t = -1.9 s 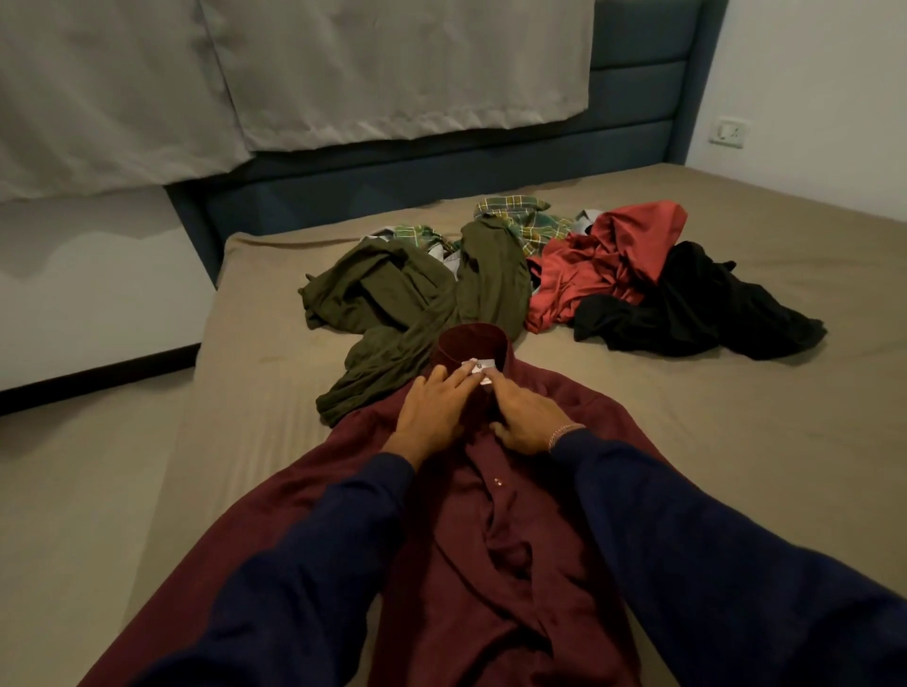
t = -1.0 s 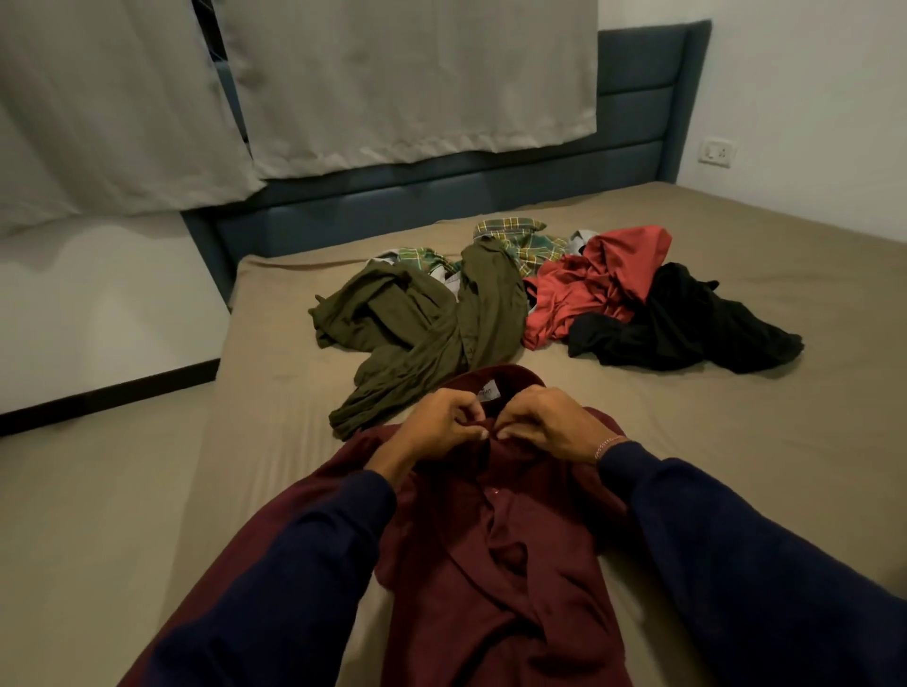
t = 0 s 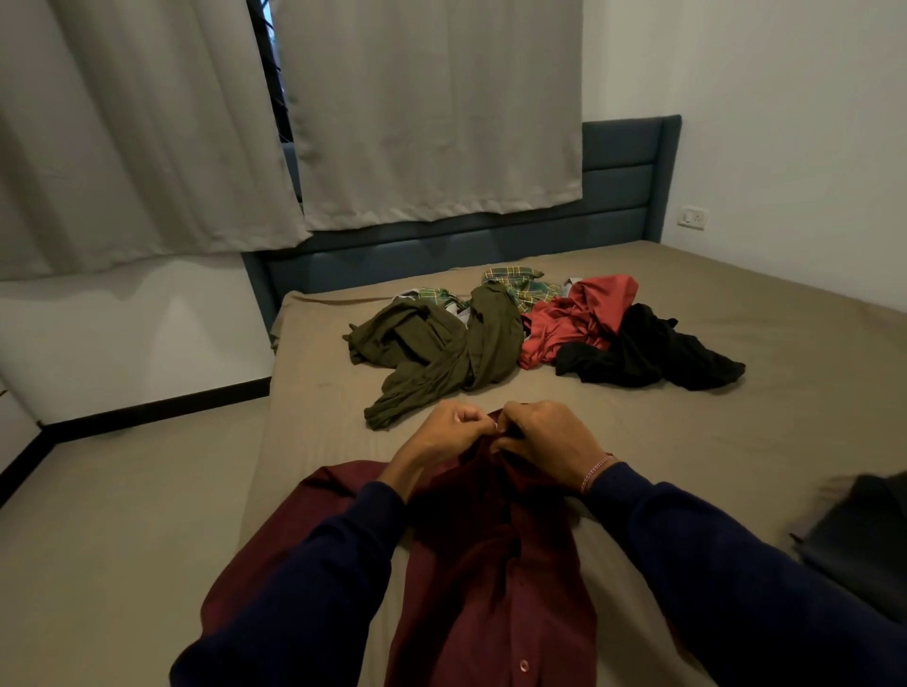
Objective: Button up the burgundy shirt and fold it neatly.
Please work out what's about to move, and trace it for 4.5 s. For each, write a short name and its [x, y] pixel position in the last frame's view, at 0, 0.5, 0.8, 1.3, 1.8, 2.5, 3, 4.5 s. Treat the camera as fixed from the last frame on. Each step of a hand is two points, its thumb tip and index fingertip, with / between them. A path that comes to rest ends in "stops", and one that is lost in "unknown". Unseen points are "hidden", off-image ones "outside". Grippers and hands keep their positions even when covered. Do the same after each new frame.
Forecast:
burgundy button-up shirt: [492, 574] [491, 574] [492, 577] [492, 578] [493, 576] [493, 580] [492, 579] [501, 623]
left hand: [495, 429]/[498, 439] [497, 441]/[499, 444] [498, 455]/[502, 449] [506, 454]/[503, 447] [510, 458]/[506, 448] [506, 472]/[509, 458] [492, 469]/[461, 483] [456, 467]/[476, 477]
right hand: [492, 439]/[504, 419] [495, 445]/[507, 433] [500, 457]/[508, 447] [513, 456]/[517, 457] [520, 459]/[517, 460] [522, 461]/[516, 459] [544, 505]/[561, 497] [552, 517]/[547, 523]

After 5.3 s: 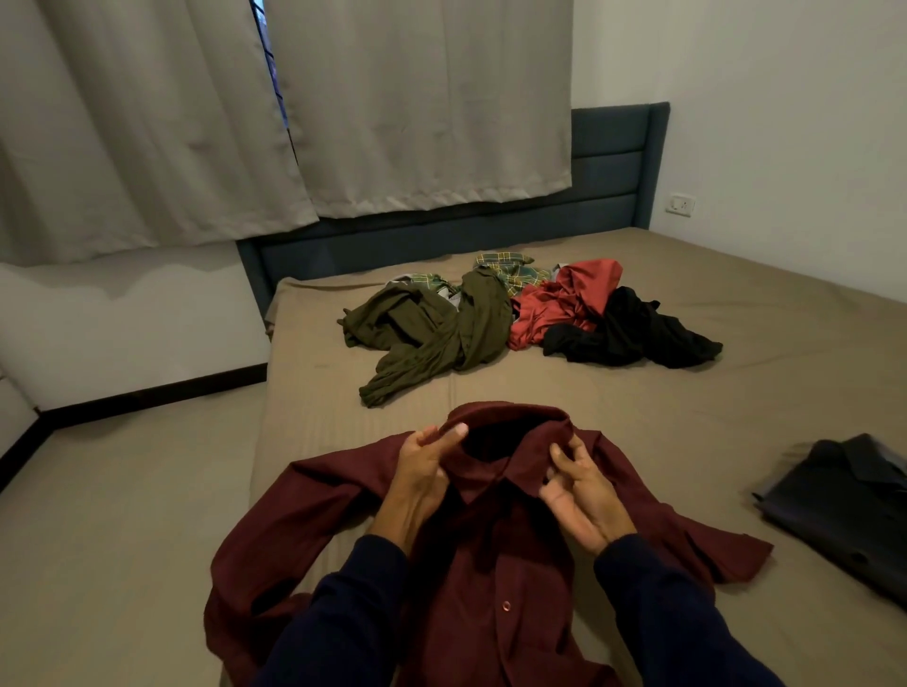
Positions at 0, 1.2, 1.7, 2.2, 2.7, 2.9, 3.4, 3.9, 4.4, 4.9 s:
burgundy button-up shirt: [489, 574] [477, 564] [478, 552] [479, 521] [477, 393] [474, 346] [472, 305] [498, 292] [506, 274] [505, 276]
left hand: [466, 429]/[452, 431] [416, 457]/[420, 452] [438, 491]/[437, 476] [426, 405]/[420, 394] [352, 259]/[338, 247] [345, 194]/[304, 160] [223, 29]/[230, 23] [265, 59]/[238, 28] [239, 29]/[253, 42] outside/[201, 7]
right hand: [546, 450]/[547, 425] [579, 482]/[556, 427] [530, 453]/[537, 456] [536, 408]/[545, 417] [589, 231]/[601, 225] [627, 107]/[613, 113] [655, 125]/[675, 116] outside outside outside

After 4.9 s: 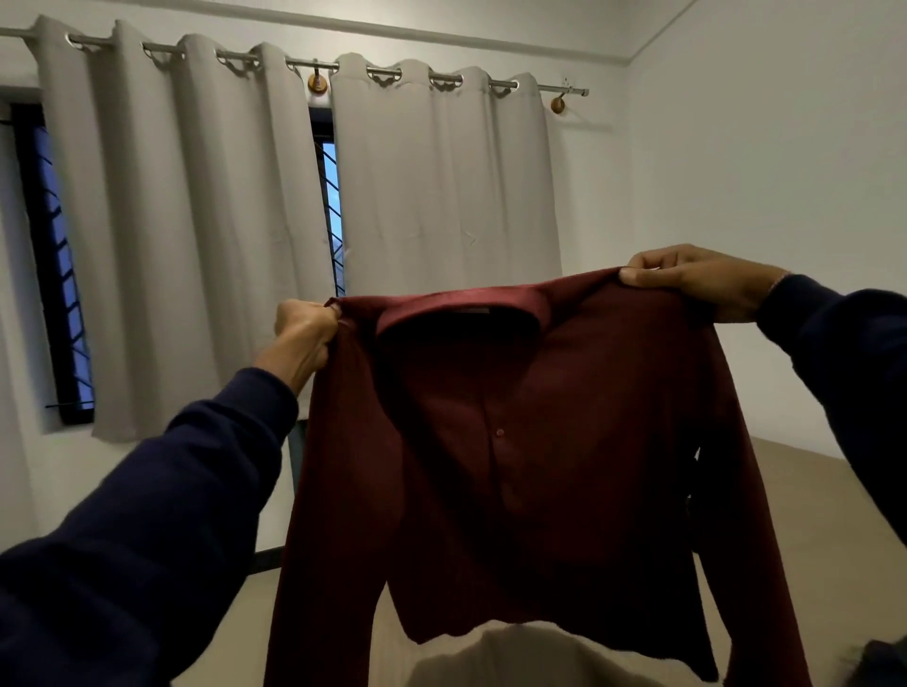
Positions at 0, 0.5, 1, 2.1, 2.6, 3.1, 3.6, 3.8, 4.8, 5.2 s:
burgundy button-up shirt: [524, 475] [537, 504] [438, 507] [515, 511] [479, 485] [523, 446] [493, 544] [490, 577] [510, 643] [531, 651]
left hand: [341, 306]/[341, 317] [378, 354]/[374, 344] [412, 296]/[415, 274] [347, 459]/[366, 473] [289, 267]/[306, 273] [276, 219]/[282, 221] [362, 418]/[355, 422] [386, 469]/[381, 472] [447, 539]/[443, 542] [554, 576]/[552, 566]
right hand: [620, 278]/[632, 295] [656, 264]/[669, 287] [482, 333]/[433, 253] [557, 327]/[600, 324] [613, 262]/[625, 285] [675, 155]/[657, 162] [573, 403]/[573, 408] [548, 457]/[553, 462] [561, 545]/[567, 543] [591, 616]/[606, 593]

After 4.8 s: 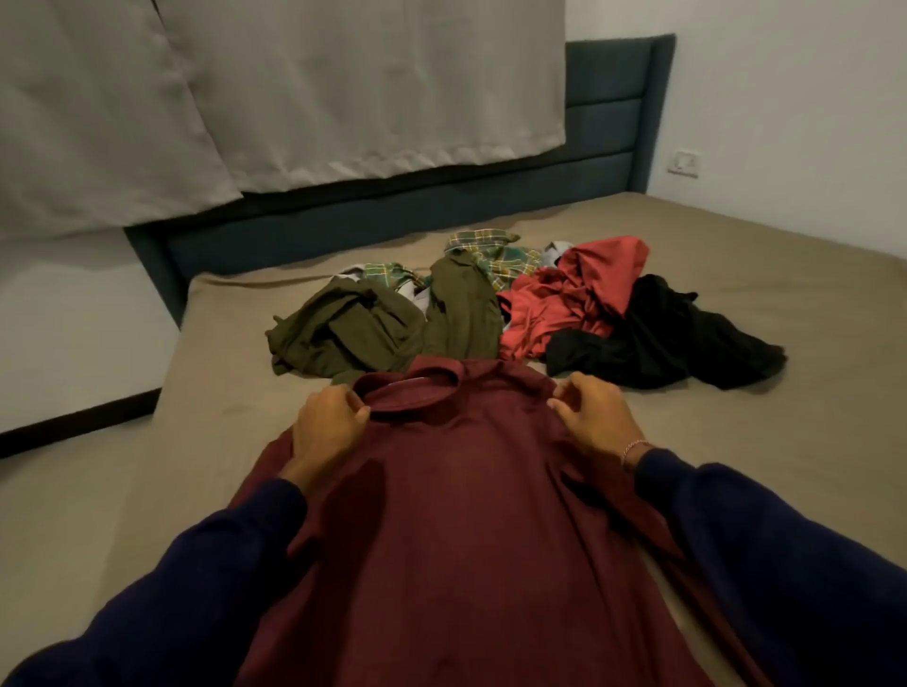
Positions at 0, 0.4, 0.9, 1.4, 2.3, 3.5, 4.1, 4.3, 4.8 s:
burgundy button-up shirt: [468, 545] [499, 553] [512, 523] [519, 513] [436, 556] outside outside outside outside
left hand: [366, 407]/[359, 414] [536, 449]/[531, 432] [555, 415]/[538, 388] [521, 367]/[532, 364] [495, 391]/[480, 369] outside outside outside outside
right hand: [551, 408]/[561, 405] [590, 506]/[609, 464] [681, 402]/[674, 398] [603, 490]/[626, 494] [473, 546]/[490, 483] outside outside outside outside

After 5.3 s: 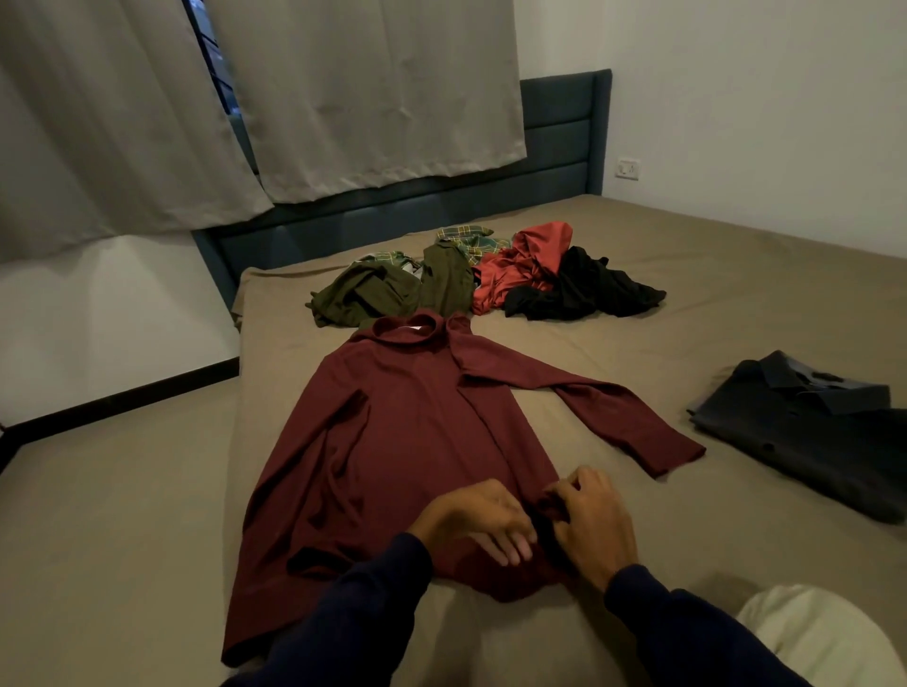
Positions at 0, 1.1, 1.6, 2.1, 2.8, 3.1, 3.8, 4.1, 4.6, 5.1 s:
burgundy button-up shirt: [414, 453] [422, 435] [419, 417] [417, 431] [417, 415] [396, 426] [409, 407] [406, 431] [410, 429] [407, 445]
left hand: [529, 529]/[532, 543] [483, 398]/[468, 399] [454, 371]/[452, 379] [489, 393]/[482, 398] [471, 359]/[494, 380] [467, 404]/[474, 428] [466, 373]/[457, 384] [443, 365]/[441, 375] [479, 403]/[481, 412] [447, 414]/[451, 421]
right hand: [557, 529]/[554, 509] [526, 569]/[524, 559] [501, 535]/[501, 533] [621, 425]/[657, 405] [508, 348]/[506, 346] [473, 501]/[466, 462] [521, 443]/[506, 441] [498, 470]/[519, 421] [528, 477]/[523, 455] [471, 531]/[488, 497]

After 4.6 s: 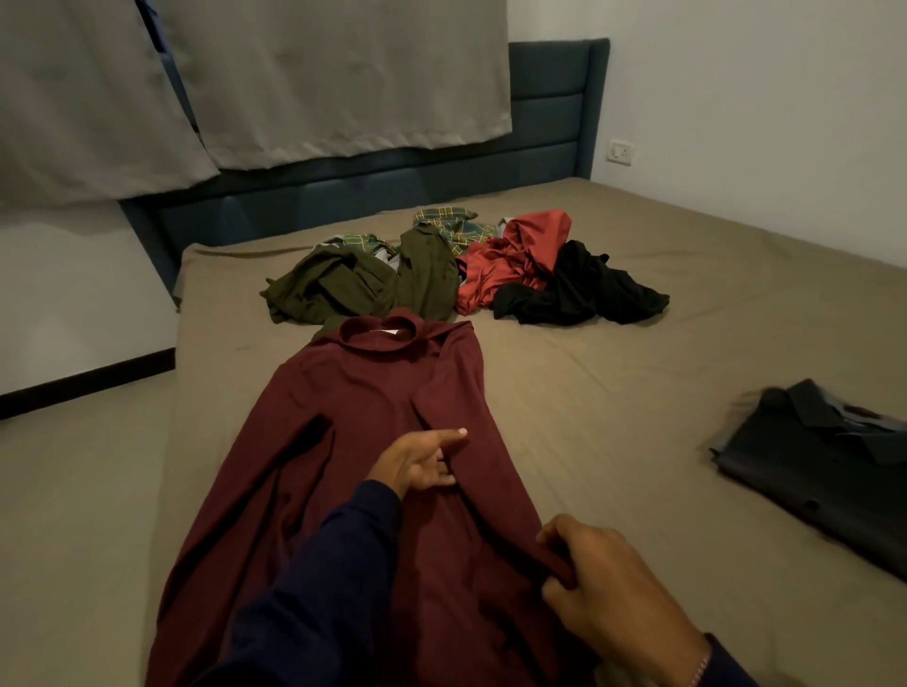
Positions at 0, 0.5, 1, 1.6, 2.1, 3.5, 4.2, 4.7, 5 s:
burgundy button-up shirt: [383, 482] [379, 502] [375, 516] [386, 474] [378, 428] [384, 429] [355, 463] [378, 468] [390, 470]
left hand: [467, 436]/[469, 444] [427, 450]/[432, 456] [460, 540]/[458, 533] [415, 411]/[396, 420] [421, 389]/[407, 397] [354, 359]/[350, 326] [242, 453]/[238, 454] [297, 480]/[272, 481] [321, 514]/[299, 511]
right hand: [544, 575]/[534, 537] [466, 648]/[485, 586] [515, 631]/[546, 575] [483, 395]/[495, 382] [443, 333]/[456, 331] [407, 350]/[420, 328] [270, 416]/[298, 410] [372, 350]/[374, 352] [388, 349]/[397, 337]

